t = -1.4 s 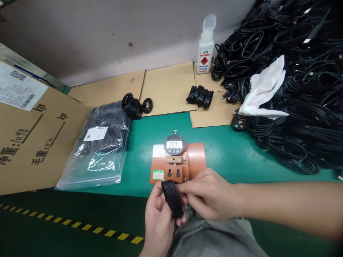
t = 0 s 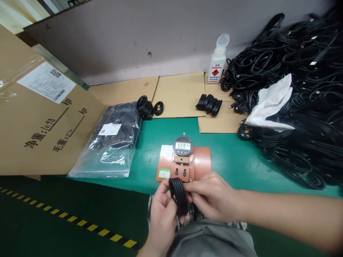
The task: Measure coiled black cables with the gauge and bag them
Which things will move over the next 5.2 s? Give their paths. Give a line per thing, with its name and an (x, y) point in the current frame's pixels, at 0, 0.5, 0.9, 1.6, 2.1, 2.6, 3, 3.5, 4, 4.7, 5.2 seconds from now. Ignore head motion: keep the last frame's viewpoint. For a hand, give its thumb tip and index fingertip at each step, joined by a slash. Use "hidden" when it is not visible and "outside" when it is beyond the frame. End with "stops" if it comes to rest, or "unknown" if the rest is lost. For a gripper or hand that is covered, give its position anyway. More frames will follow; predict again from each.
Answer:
coiled black cable: (178, 197) (179, 196) (179, 196) (179, 196) (179, 196) (179, 196) (179, 197) (179, 196) (179, 196) (172, 231) outside
left hand: (178, 190)/(179, 189) (179, 190)/(180, 189) (180, 188)/(180, 186) (180, 188)/(178, 185) (181, 189)/(179, 186) (180, 189)/(178, 187) (181, 189)/(178, 187) (182, 189)/(179, 186) (182, 189)/(180, 186) (173, 225)/(172, 219) (172, 239)/(172, 234)
right hand: (194, 193)/(184, 201) (194, 193)/(184, 202) (199, 184)/(189, 189) (202, 181)/(194, 189) (202, 185)/(198, 194) (198, 186)/(220, 196) (197, 185)/(221, 197) (197, 186)/(220, 197) (196, 187)/(220, 197) (181, 216)/(178, 207) outside

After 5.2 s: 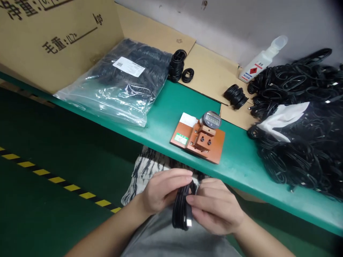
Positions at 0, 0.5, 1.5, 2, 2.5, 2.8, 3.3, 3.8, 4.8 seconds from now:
coiled black cable: (182, 207) (188, 198) (198, 176) (197, 165) (198, 162) (200, 159) stops
left hand: (181, 188)/(194, 181) (188, 187)/(197, 178) (200, 179)/(190, 185) (200, 171)/(190, 180) (199, 167)/(188, 176) (197, 162)/(188, 175) (197, 162)/(186, 176) (196, 162)/(186, 176) (199, 160)/(188, 176)
right hand: (194, 210)/(183, 203) (195, 195)/(192, 189) (203, 171)/(198, 166) (202, 163)/(197, 153) (203, 161)/(197, 152) (203, 159)/(199, 149) stops

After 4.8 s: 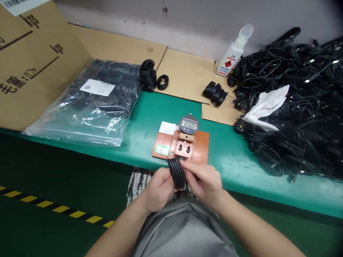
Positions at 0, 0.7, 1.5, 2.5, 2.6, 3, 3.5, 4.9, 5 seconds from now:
coiled black cable: (176, 173) (177, 173) (181, 199) (166, 63) (161, 68) (161, 77) stops
coiled black cable: (208, 89) (208, 89) (208, 89) (208, 89) (208, 89) (208, 89) (199, 68) (176, 180) (174, 185)
left hand: (181, 172)/(175, 190) (181, 172)/(175, 192) (179, 195)/(190, 227) (169, 73)/(166, 73) (166, 78)/(165, 75) (192, 83)/(190, 79) (201, 68)/(196, 77) (180, 194)/(182, 184) (179, 197)/(181, 189)
right hand: (186, 169)/(178, 163) (186, 169)/(178, 163) (187, 208)/(190, 198) (207, 121)/(202, 130) (206, 121)/(201, 129) (207, 122)/(202, 129) (207, 122)/(203, 130) (190, 185)/(179, 178) (188, 182)/(179, 176)

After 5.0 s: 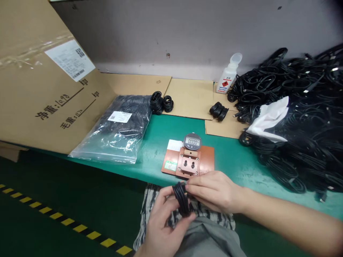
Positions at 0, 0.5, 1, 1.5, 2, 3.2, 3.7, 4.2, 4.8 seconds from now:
coiled black cable: (182, 199) (186, 201) (180, 198) (179, 191) (180, 185) (181, 188) (180, 188) (179, 184) (180, 184)
left hand: (188, 212)/(190, 204) (194, 224)/(192, 202) (192, 215)/(178, 178) (192, 206)/(179, 172) (193, 201)/(178, 167) (192, 205)/(178, 170) (190, 208)/(178, 171) (191, 201)/(179, 166) (192, 200)/(178, 165)
right hand: (195, 196)/(186, 190) (195, 201)/(185, 195) (194, 194)/(184, 187) (193, 188)/(183, 179) (191, 183)/(183, 175) (193, 185)/(183, 179) (195, 185)/(183, 179) (193, 182)/(184, 176) (193, 182)/(184, 176)

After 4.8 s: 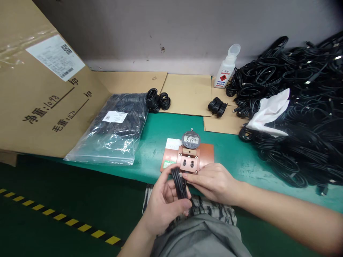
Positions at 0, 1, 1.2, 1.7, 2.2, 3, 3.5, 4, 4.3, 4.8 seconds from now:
left hand: (192, 201)/(177, 165) (191, 210)/(178, 169) (190, 210)/(178, 170) (191, 207)/(178, 168) (193, 211)/(178, 164) (190, 203)/(176, 165) (191, 202)/(177, 166) stops
right hand: (192, 182)/(183, 177) (195, 188)/(183, 184) (195, 188)/(183, 183) (195, 185)/(183, 180) (193, 185)/(185, 181) (192, 183)/(185, 177) stops

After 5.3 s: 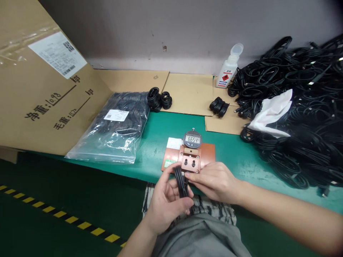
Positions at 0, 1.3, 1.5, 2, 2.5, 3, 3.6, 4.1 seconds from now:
coiled black cable: (181, 182) (192, 214) (191, 212) (191, 203) (192, 209) (185, 200) (189, 199) (192, 193)
left hand: (193, 200)/(178, 165) (205, 255)/(193, 189) (204, 250)/(194, 188) (188, 206)/(191, 180) (197, 207)/(196, 199) (187, 193)/(182, 198) (188, 191)/(185, 199) (190, 186)/(186, 196)
right hand: (194, 181)/(186, 177) (200, 213)/(201, 200) (200, 210)/(208, 202) (203, 205)/(197, 200) (203, 205)/(195, 200) (202, 204)/(189, 198) (203, 204)/(196, 203) (204, 191)/(195, 191)

